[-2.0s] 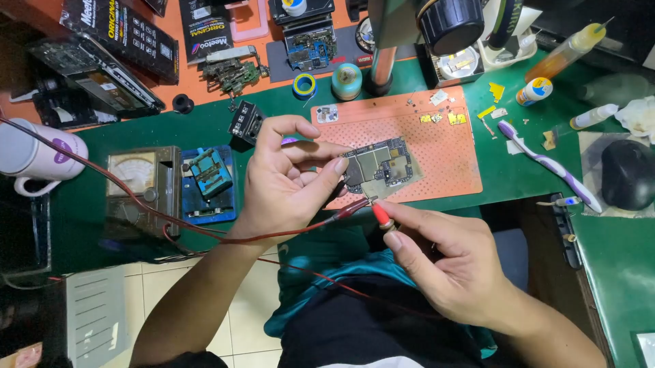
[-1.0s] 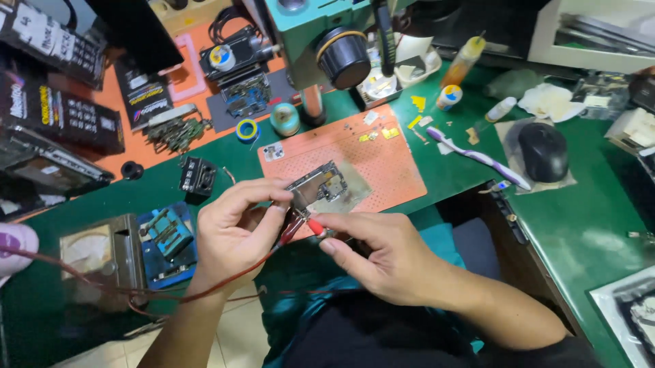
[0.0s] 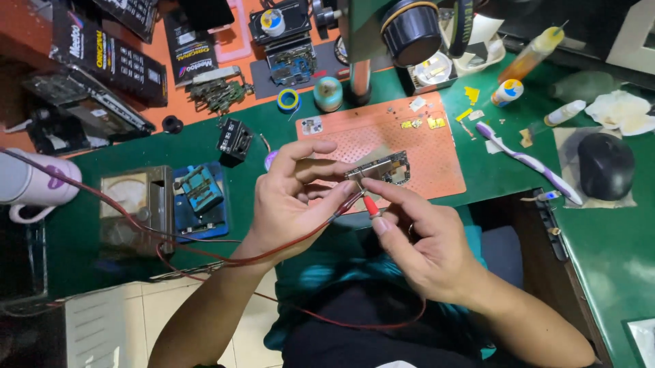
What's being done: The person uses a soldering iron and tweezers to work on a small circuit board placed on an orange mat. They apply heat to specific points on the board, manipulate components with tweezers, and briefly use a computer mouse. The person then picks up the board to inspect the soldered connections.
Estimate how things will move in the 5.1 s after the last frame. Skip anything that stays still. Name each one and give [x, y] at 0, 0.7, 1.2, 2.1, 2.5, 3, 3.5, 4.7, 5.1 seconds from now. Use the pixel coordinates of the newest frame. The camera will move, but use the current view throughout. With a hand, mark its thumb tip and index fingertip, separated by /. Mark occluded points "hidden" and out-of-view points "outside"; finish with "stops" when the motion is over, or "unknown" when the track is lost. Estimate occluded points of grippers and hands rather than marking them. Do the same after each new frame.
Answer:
small phone circuit board: [381, 171] [364, 190] [358, 186] stops
brown probe with red tip: [377, 217] [362, 187] [367, 208] stops
red alligator clip lead: [348, 202] [341, 186] [330, 184] stops
black computer mouse: [605, 166] [605, 166] [605, 166] [627, 157] [615, 156] [625, 157] [625, 157] [635, 161] [633, 160]
left hand: [352, 188]/[333, 149] [351, 182]/[353, 170] [323, 169]/[326, 163] [320, 164]/[320, 162] stops
right hand: [380, 223]/[367, 183] [369, 189]/[376, 163] [412, 179]/[410, 171] [608, 160]/[633, 137] [594, 162]/[619, 137] [602, 161]/[624, 137] [602, 161]/[620, 137] [610, 164]/[630, 144] [606, 164]/[626, 144]

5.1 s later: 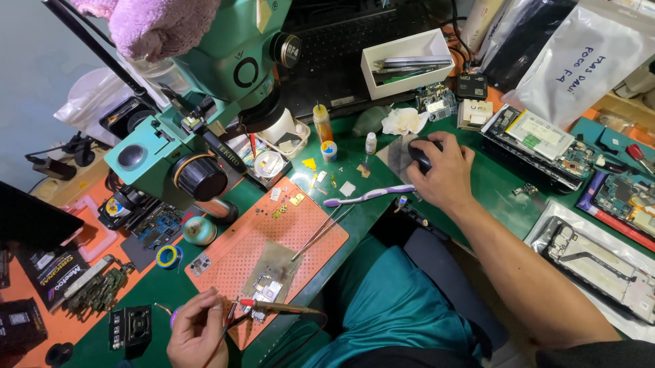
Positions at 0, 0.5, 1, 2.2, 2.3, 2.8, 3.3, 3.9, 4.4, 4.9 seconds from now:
brown probe with red tip: [278, 308] [278, 308] [278, 308] [278, 308] [278, 308] [278, 308] [278, 308] [278, 308] [325, 327] [348, 319]
red alligator clip lead: [230, 314] [231, 313] [230, 313] [231, 313] [231, 314] [232, 313] [230, 312] [233, 316] [282, 300] [306, 277]
black computer mouse: [423, 154] [413, 157] [415, 156] [423, 154] [422, 154] [416, 156] [415, 155] [416, 167] stops
left hand: [218, 299]/[215, 298] [220, 298]/[214, 297] [219, 299]/[214, 298] [219, 300]/[215, 298] [218, 300]/[214, 298] [219, 298]/[216, 297] [217, 297]/[215, 296] [215, 306]/[212, 301] [258, 323]/[245, 301] [242, 325]/[236, 298]
right hand: [415, 163]/[415, 145] [405, 168]/[403, 147] [407, 165]/[405, 146] [415, 162]/[414, 144] [415, 162]/[414, 145] [410, 167]/[413, 140] [410, 163]/[414, 138] [280, 318]/[268, 291] [317, 338]/[305, 339] [335, 328]/[330, 322]

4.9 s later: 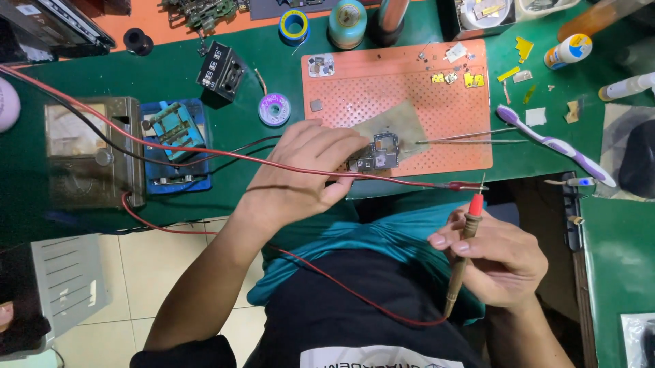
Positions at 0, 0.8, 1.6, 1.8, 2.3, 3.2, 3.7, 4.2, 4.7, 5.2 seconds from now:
small phone circuit board: [376, 152] [367, 146] [360, 150] [360, 150] [360, 150] [375, 150] stops
brown probe with red tip: [463, 256] [459, 224] [320, 262] [321, 263] [290, 222] [307, 153] [312, 152] [312, 141] [316, 131] [317, 130]
red alligator clip lead: [463, 186] [401, 159] [350, 183] [352, 192] [335, 168] [351, 117] [360, 116] [365, 113] [372, 110] [374, 110]
left hand: [348, 172]/[365, 142] [348, 167]/[357, 159] [332, 219]/[343, 182] [324, 243]/[318, 200] [341, 191]/[342, 178] [355, 133]/[354, 126] [363, 131]/[353, 117] [368, 126]/[361, 119] [374, 123]/[367, 119] [374, 122]/[369, 118]
right hand: [451, 256]/[456, 249] [439, 217]/[431, 194] [337, 219]/[322, 211] [332, 226]/[324, 225] [386, 181]/[396, 167] [362, 168]/[390, 139] [369, 164]/[386, 141] [370, 164]/[388, 136] stops

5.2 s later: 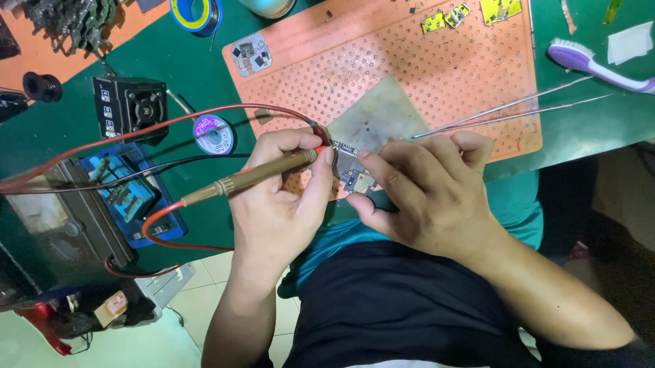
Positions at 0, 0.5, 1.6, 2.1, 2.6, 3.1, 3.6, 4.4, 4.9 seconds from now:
brown probe with red tip: [254, 175] [255, 175] [256, 174] [255, 173] [263, 170] [274, 176] [280, 170] [275, 178] [269, 179]
red alligator clip lead: [320, 133] [321, 132] [323, 132] [322, 132] [322, 134] [309, 147] [305, 142] [308, 149] [331, 148]
long metal tweezers: [509, 111] [509, 111] [509, 111] [509, 111] [509, 111] [492, 123] [530, 97] [458, 122] [451, 124]
left hand: [324, 153]/[317, 146] [326, 152]/[318, 146] [326, 152]/[318, 146] [326, 152]/[318, 146] [328, 155]/[317, 150] [313, 170]/[310, 162] [313, 168]/[307, 165] [315, 173]/[311, 165] [338, 171]/[323, 165]
right hand: [346, 191]/[361, 156] [346, 191]/[361, 156] [347, 191]/[362, 157] [346, 191]/[361, 156] [374, 205]/[381, 167] [518, 132]/[520, 99] [454, 146]/[456, 115] [415, 157]/[407, 147] [428, 156]/[421, 151]

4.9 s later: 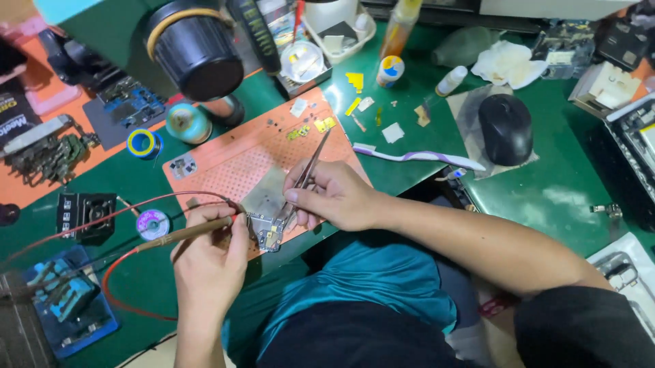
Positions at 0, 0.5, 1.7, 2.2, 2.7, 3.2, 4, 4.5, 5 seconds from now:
brown probe with red tip: [189, 232] [183, 232] [193, 224] [194, 224] [196, 222] [193, 224] [199, 222] [193, 227] [191, 226]
red alligator clip lead: [233, 205] [234, 205] [212, 204] [212, 204] [212, 205] [210, 212] [221, 207] stops
long metal tweezers: [304, 178] [305, 175] [290, 181] [288, 184] [285, 185] [295, 189] [292, 195] [293, 187] [292, 189]
left hand: [240, 220]/[231, 218] [241, 217]/[228, 217] [222, 222]/[213, 217] [222, 222]/[212, 217] [221, 221]/[216, 215] [221, 235]/[218, 226] [230, 225]/[225, 218] stops
right hand: [289, 195]/[288, 195] [290, 192]/[287, 189] [274, 200]/[275, 201] [272, 202]/[273, 203] [273, 203]/[274, 210] [287, 199]/[291, 208] [279, 207]/[282, 204] [279, 206]/[277, 209] [276, 207]/[275, 207]

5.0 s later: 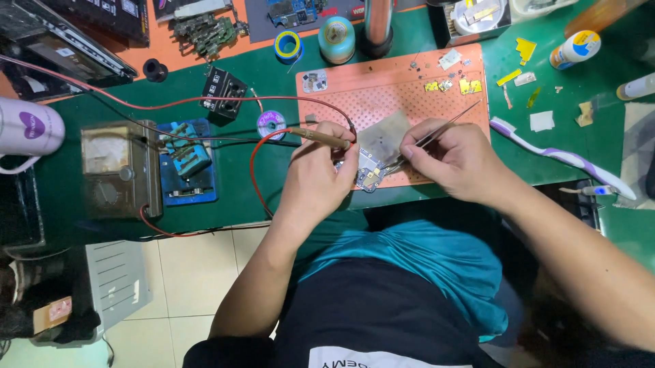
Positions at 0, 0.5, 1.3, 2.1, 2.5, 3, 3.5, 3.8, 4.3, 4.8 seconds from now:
long metal tweezers: [430, 137] [430, 138] [421, 149] [435, 140] [435, 140] [432, 140] [431, 139] [433, 139] [430, 144] [434, 137]
left hand: [354, 148]/[349, 140] [348, 157]/[347, 156] [349, 156]/[346, 149] [354, 148]/[349, 140] [354, 148]/[349, 141] [352, 150]/[348, 141] [347, 157]/[345, 158] [349, 158]/[347, 152] [360, 150]/[357, 139] [358, 148]/[353, 142]

